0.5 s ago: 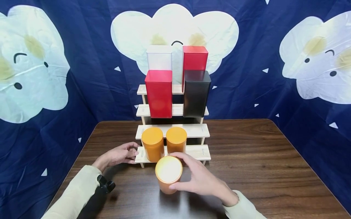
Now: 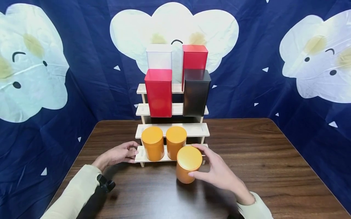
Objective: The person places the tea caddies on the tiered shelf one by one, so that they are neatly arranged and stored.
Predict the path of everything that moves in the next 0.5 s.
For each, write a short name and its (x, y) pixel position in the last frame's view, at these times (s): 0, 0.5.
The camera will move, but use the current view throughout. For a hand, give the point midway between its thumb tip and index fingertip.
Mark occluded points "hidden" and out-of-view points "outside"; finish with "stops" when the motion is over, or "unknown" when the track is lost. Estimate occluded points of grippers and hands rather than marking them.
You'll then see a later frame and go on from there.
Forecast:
orange round tea caddy: (188, 164) (200, 147)
right hand: (185, 159) (198, 143)

